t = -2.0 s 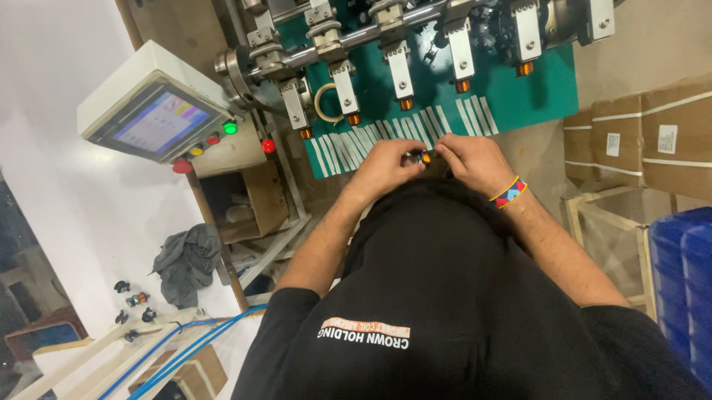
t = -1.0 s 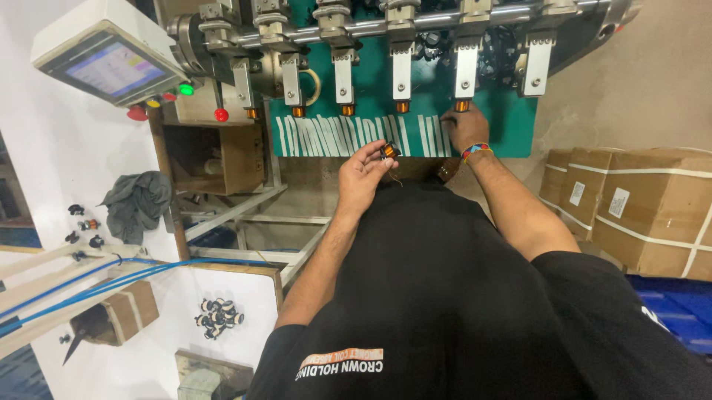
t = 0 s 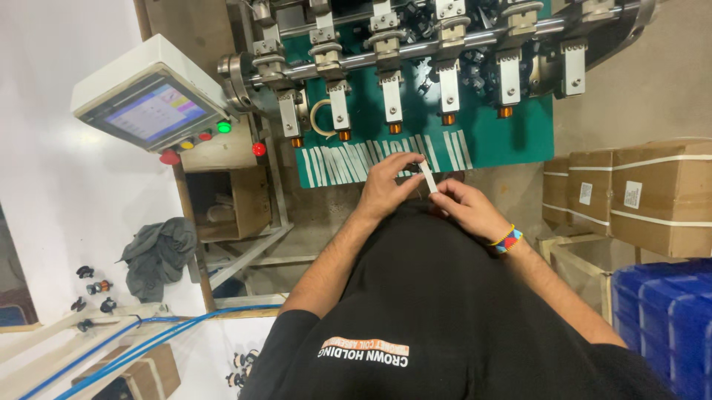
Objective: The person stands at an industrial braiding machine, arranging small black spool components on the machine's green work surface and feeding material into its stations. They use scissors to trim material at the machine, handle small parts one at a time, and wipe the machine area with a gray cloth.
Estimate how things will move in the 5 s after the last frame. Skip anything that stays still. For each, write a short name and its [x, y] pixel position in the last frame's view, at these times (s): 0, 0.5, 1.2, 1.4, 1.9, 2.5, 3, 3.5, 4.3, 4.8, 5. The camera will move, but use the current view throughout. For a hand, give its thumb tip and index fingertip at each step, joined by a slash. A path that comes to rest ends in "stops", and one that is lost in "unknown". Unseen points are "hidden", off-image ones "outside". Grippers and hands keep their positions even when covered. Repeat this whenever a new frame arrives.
black spool with copper coil: [419, 168] [404, 180] [434, 171] [461, 176] [500, 129] [497, 126] stops
black spool with copper coil: [505, 111] [505, 111] [505, 111] [505, 111] [505, 111] [501, 114] [458, 170] [399, 145] [433, 143] [421, 168] [425, 167]
white tape strip: [428, 178] [396, 181] hidden hidden hidden hidden hidden hidden hidden hidden hidden
left hand: [421, 177]/[422, 158] [392, 181]/[406, 174] [443, 182]/[436, 146] [479, 172]/[469, 155] [512, 96]/[525, 82] [500, 136]/[500, 146] [458, 181]/[461, 154] [400, 155]/[401, 134] [436, 149]/[430, 131] [428, 175]/[417, 160] [433, 175]/[422, 157]
right hand: [435, 193]/[433, 188] [416, 176]/[417, 167] [455, 171]/[454, 163] [477, 184]/[478, 168] [520, 139]/[520, 119] [515, 113]/[497, 116] [467, 157]/[471, 183] [419, 173]/[409, 179] [444, 170]/[438, 179] [470, 133]/[469, 122] [465, 142]/[463, 140]

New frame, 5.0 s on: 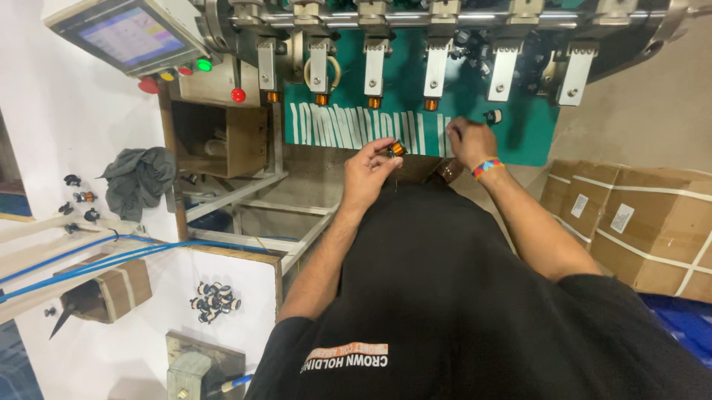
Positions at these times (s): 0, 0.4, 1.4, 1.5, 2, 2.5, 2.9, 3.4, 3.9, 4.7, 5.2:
black spool with copper coil: [395, 149] [400, 140] [373, 150] [378, 145] [415, 147] [481, 154] [510, 118] stops
black spool with copper coil: [431, 104] [431, 104] [431, 104] [431, 104] [431, 104] [431, 104] [431, 104] [429, 102] [389, 157] [398, 175] [410, 139]
white tape strip: [456, 132] [407, 151] [371, 149] [375, 144] [422, 149] hidden hidden hidden hidden hidden hidden
left hand: [398, 159]/[392, 138] [394, 154]/[391, 118] [352, 148]/[367, 143] [358, 148]/[374, 141] [412, 165]/[419, 122] [463, 136]/[450, 114] [434, 87]/[434, 83] [417, 132]/[419, 132] [374, 167]/[380, 142] [389, 175]/[398, 157] [409, 151]/[407, 128]
right hand: [445, 130]/[444, 128] [401, 148]/[401, 132] [371, 149]/[369, 143] [379, 145]/[380, 136] [425, 150]/[427, 143] [486, 158]/[486, 148] [511, 138]/[517, 119] [435, 110]/[426, 102] [396, 142]/[393, 168] [407, 158]/[408, 158] [419, 162]/[419, 155]

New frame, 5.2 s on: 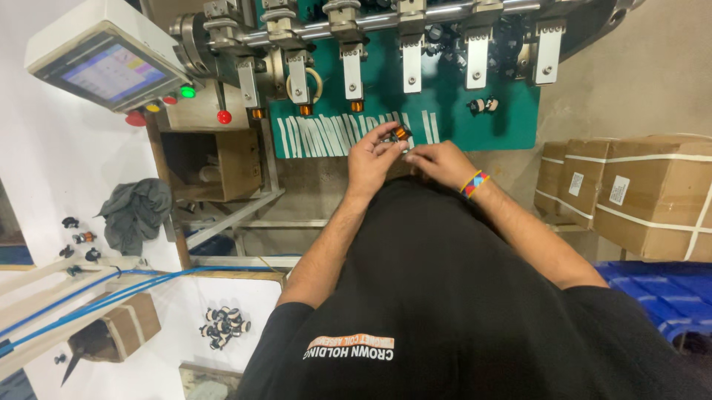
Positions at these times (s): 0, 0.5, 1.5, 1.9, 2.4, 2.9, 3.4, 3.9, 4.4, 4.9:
black spool with copper coil: [399, 134] [385, 150] [364, 168] [360, 164] [385, 159] [463, 143] [465, 116] stops
black spool with copper coil: [356, 106] [356, 106] [356, 106] [356, 106] [356, 106] [356, 106] [356, 106] [358, 107] [352, 142] [380, 149]
white tape strip: [435, 127] [436, 134] [366, 167] [370, 162] [392, 158] hidden hidden hidden hidden hidden
left hand: [400, 145]/[395, 124] [386, 160]/[378, 139] [348, 167]/[364, 158] [352, 177]/[359, 144] [387, 173]/[379, 135] [370, 99]/[361, 94] [313, 110]/[312, 108] [356, 139]/[359, 135] [341, 162]/[345, 136] [373, 159]/[382, 136]
right hand: [411, 156]/[411, 150] [425, 122]/[427, 121] [377, 170]/[375, 164] [376, 161]/[376, 151] [391, 167]/[388, 156] [459, 145]/[462, 136] [423, 146]/[426, 140] [356, 95]/[350, 110] [365, 123]/[363, 153] [387, 145]/[387, 144]

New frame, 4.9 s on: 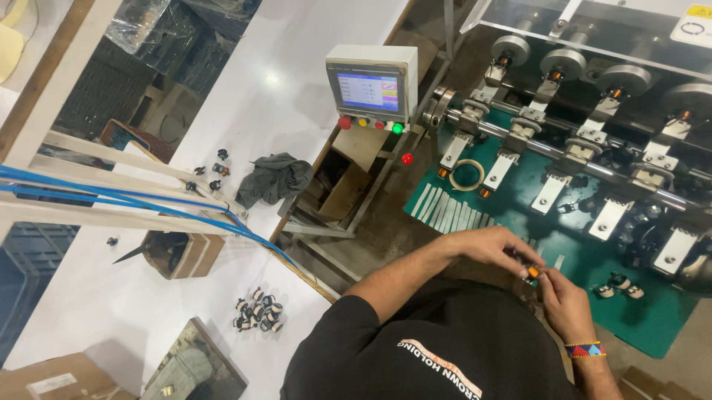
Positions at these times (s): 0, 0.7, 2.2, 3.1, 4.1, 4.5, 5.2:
black spool with copper coil: [532, 272] [545, 262] [517, 248] [554, 286] [583, 284] [590, 277] [590, 277]
black spool with copper coil: [485, 192] [485, 192] [485, 192] [485, 192] [485, 192] [485, 192] [483, 234]
white tape strip: [558, 262] [558, 262] [518, 268] [553, 284] hidden hidden hidden
left hand: [525, 276]/[543, 264] [546, 269]/[550, 252] [520, 258]/[529, 240] [548, 296]/[569, 259] [507, 191]/[499, 177] [455, 185]/[455, 181] [470, 227]/[476, 213]
right hand: [539, 273]/[536, 272] [542, 286]/[536, 290] [521, 287]/[514, 290] [580, 287]/[576, 281] [576, 280]/[582, 271] [516, 257]/[522, 247] [494, 232]/[481, 252]

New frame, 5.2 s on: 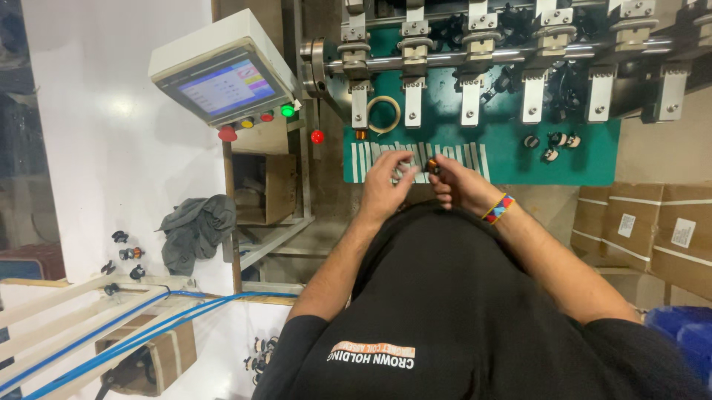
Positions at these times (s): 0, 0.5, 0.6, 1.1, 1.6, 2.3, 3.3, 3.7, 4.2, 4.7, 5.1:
black spool with copper coil: [433, 167] [483, 146] [493, 145] [528, 160] [462, 172] [451, 170] [514, 163] [485, 162] [451, 175] [466, 170] [500, 180]
white tape strip: [484, 162] [484, 162] [484, 162] [484, 162] [484, 162] [484, 162] [499, 184] [478, 169] [440, 176] [463, 169] [490, 181]
left hand: [417, 165]/[415, 148] [484, 159]/[481, 135] [494, 159]/[492, 137] [527, 172]/[522, 150] [466, 183]/[457, 163] [452, 184]/[446, 163] [508, 176]/[517, 151] [486, 171]/[489, 151] [445, 175]/[454, 165] [467, 183]/[474, 155] [505, 192]/[507, 149]
right hand: [441, 157]/[439, 182] [505, 168]/[490, 185] [511, 181]/[499, 193] [535, 187]/[531, 194] [498, 160]/[499, 146] [490, 154]/[491, 140] [521, 166]/[521, 147] [505, 185]/[502, 185] [475, 173]/[470, 168] [494, 165]/[490, 155] [519, 172]/[519, 169]

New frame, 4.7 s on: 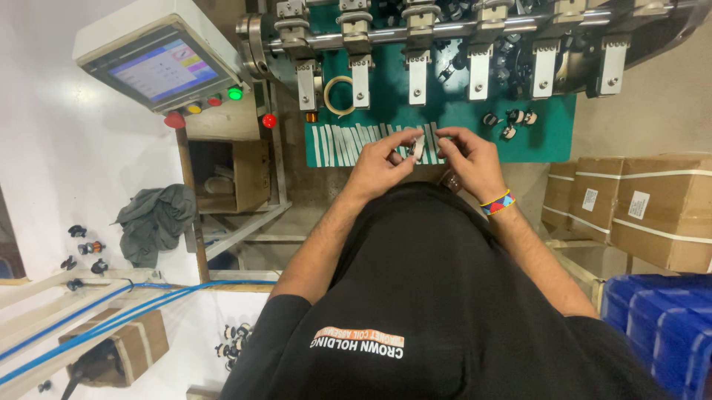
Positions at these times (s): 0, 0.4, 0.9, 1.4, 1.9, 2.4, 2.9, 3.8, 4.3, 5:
black spool with copper coil: [415, 148] [448, 157] [465, 154] [476, 127] stops
black spool with copper coil: [311, 117] [311, 117] [311, 117] [311, 117] [311, 115] [348, 163] [397, 127] [431, 142] [371, 159] [415, 151]
white tape strip: [419, 148] [447, 159] hidden hidden hidden hidden hidden hidden hidden hidden
white tape strip: [435, 136] [435, 136] [435, 136] [435, 136] [435, 136] [435, 136] [435, 136] [435, 136] [437, 143] [419, 182]
left hand: [414, 161]/[421, 133] [452, 169]/[452, 125] [432, 147]/[417, 137] [300, 87]/[296, 81] [313, 131]/[318, 134] [340, 173]/[339, 150] [399, 138]/[393, 114] [431, 154]/[420, 133] [373, 168]/[365, 148] [407, 169]/[415, 141]
right hand: [440, 142]/[437, 132] [464, 148]/[465, 145] [466, 162]/[467, 150] [440, 153]/[438, 137] [317, 124]/[315, 120] [356, 146]/[367, 172] [416, 165]/[409, 175] [431, 173]/[431, 179] [430, 121]/[431, 119] [417, 156]/[422, 136]

